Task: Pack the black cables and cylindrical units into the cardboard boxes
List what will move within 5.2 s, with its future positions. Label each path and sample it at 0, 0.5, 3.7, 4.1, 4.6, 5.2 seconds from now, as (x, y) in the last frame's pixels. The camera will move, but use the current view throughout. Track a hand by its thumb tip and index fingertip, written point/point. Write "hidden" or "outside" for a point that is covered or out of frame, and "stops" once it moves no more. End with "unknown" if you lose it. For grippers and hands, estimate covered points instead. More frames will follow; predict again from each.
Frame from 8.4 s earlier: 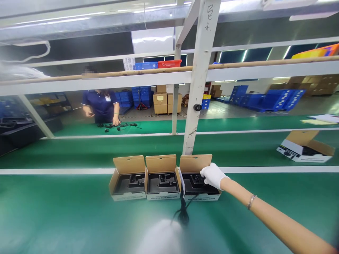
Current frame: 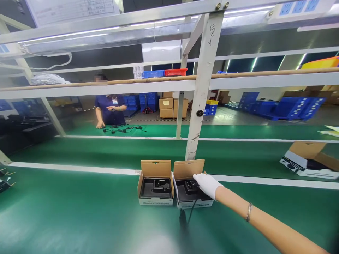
black unit with cable: (192, 186) (192, 190) (288, 181) (288, 181) (288, 181) hidden

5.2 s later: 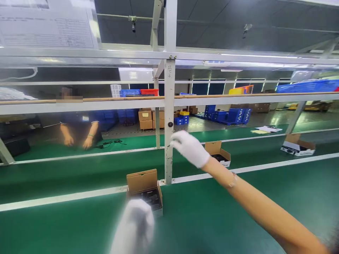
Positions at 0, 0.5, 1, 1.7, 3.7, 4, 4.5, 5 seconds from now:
open cardboard box: (145, 190) (145, 190) (145, 190) (145, 190) (145, 190) (145, 190) (145, 190) (149, 203)
black unit with cable: (142, 222) (154, 210) (165, 215) (184, 225) (139, 214) (152, 196) (155, 203) (152, 210)
round black cap: (171, 124) (174, 158) (181, 224) (186, 224) hidden hidden hidden hidden
left hand: (131, 219)/(143, 212) (154, 194)/(161, 202) unknown
right hand: (171, 144)/(170, 143) (170, 141)/(175, 142) (184, 240)/(180, 228) (186, 230)/(173, 216) (145, 225)/(134, 215) (150, 193)/(151, 192) (162, 201)/(160, 200) (159, 218)/(158, 218)

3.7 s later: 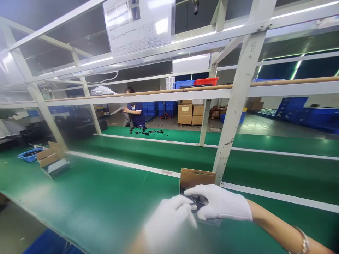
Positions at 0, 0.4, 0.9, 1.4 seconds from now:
black unit with cable: (197, 202) (208, 191) (206, 200) (199, 205)
left hand: (187, 205)/(194, 212) (199, 180)/(207, 188) (209, 206)/(210, 201) (199, 218)/(195, 212)
right hand: (204, 214)/(190, 200) (208, 188)/(207, 187) (214, 201)/(211, 199) (207, 216)/(205, 215)

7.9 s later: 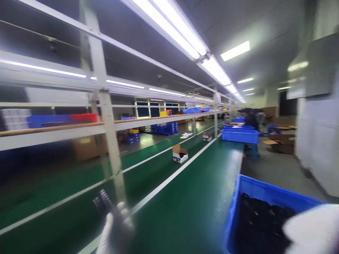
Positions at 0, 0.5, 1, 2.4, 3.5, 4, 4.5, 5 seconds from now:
black cylindrical unit: (109, 205) (103, 219) hidden (126, 145) (115, 134) stops
black cylindrical unit: hidden hidden hidden (77, 220) (114, 203) (128, 205) (126, 216) (124, 223)
black cylindrical unit: (101, 209) (103, 213) (104, 217) (68, 229) hidden (117, 209) (105, 215) (101, 219)

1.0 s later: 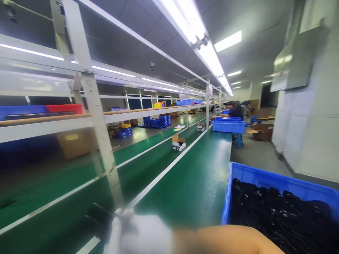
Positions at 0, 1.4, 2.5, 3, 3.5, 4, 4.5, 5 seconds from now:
black cylindrical unit: hidden (120, 140) (107, 127) stops
black cylindrical unit: hidden (66, 230) (111, 206) (127, 205) (125, 216) (124, 226) (114, 148) (106, 140)
black cylindrical unit: (101, 219) (56, 240) hidden (115, 210) (101, 217) (96, 223) (67, 231) (40, 241)
left hand: (124, 220)/(122, 209) (74, 227)/(78, 213) unknown
right hand: (123, 241)/(117, 218) (116, 141)/(119, 136) (112, 223)/(123, 216) (128, 210)/(136, 212) (129, 219)/(129, 221) (129, 233)/(125, 246) (115, 151)/(117, 142) (116, 164)/(117, 159)

